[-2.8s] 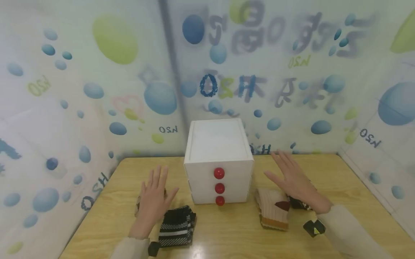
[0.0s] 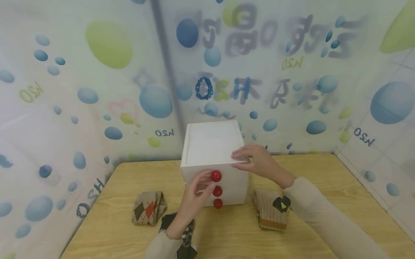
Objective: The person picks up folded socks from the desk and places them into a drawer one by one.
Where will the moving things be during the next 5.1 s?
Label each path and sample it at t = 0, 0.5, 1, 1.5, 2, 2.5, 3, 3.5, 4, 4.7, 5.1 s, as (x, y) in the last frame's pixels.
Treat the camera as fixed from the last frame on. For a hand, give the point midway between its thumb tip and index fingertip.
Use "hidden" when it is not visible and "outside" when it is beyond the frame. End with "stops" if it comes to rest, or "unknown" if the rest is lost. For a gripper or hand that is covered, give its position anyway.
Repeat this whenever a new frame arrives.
white drawer with red knob: (216, 173) (216, 173) (216, 173) (216, 173) (216, 173) (215, 173) (216, 173) (216, 176) (216, 180) (217, 190) (218, 197)
left hand: (210, 177) (213, 177) (215, 176) (215, 176) (215, 177) (214, 178) (214, 178) (214, 182) (215, 188) (216, 203) (217, 215)

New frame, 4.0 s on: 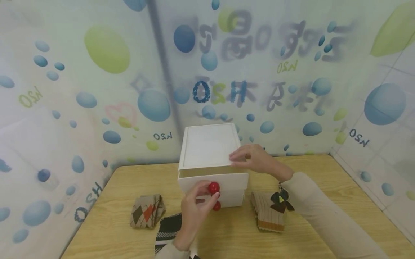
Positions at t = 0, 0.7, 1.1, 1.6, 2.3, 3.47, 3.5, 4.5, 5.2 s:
white drawer with red knob: (213, 182) (214, 192) (215, 199) (216, 202) (217, 205) stops
left hand: (212, 189) (214, 205) (214, 216) (216, 223) (217, 229) (189, 240) (186, 239) (157, 222) (160, 231)

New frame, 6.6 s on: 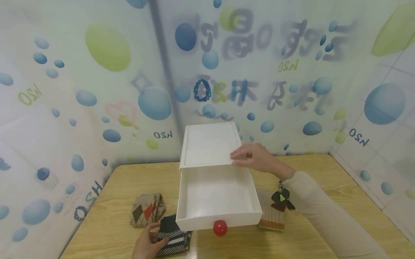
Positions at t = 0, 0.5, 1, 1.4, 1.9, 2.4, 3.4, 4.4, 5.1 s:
black and white striped folded socks: (174, 235) (174, 236) (174, 235) (174, 235) (174, 235) (173, 236) (170, 236) (153, 226) (136, 206)
left hand: (162, 233) (162, 233) (162, 234) (162, 232) (161, 230) (162, 232) (158, 230) (140, 221) (121, 201)

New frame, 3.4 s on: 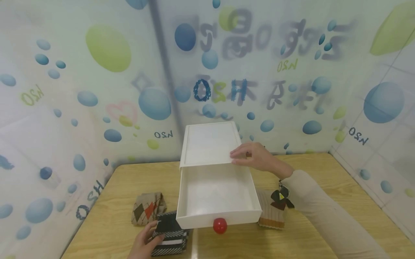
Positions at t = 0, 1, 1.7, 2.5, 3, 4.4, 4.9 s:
black and white striped folded socks: (170, 233) (153, 224) (136, 203) (150, 185) (176, 180) (213, 186) (224, 187)
left hand: (159, 229) (141, 220) (122, 200) (135, 181) (163, 173) (203, 179) (213, 180)

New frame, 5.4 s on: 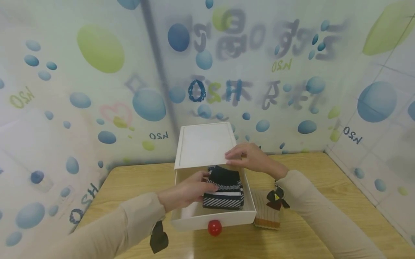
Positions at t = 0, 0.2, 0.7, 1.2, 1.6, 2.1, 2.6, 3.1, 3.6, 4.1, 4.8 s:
left hand: (212, 181) (215, 184) (215, 189) (216, 188) (212, 187) (207, 183) (205, 183) (183, 166) (152, 163) (144, 176) (137, 194)

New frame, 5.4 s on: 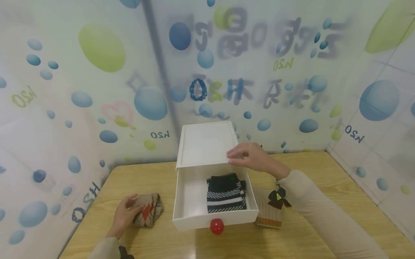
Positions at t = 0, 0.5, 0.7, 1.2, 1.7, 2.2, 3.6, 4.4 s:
tan argyle folded socks: (147, 211) (146, 210) (147, 210) (148, 210) (147, 211) (146, 212) (145, 202) (138, 199)
left hand: (136, 201) (135, 202) (135, 202) (140, 205) (138, 205) (138, 204) (139, 193) (135, 186)

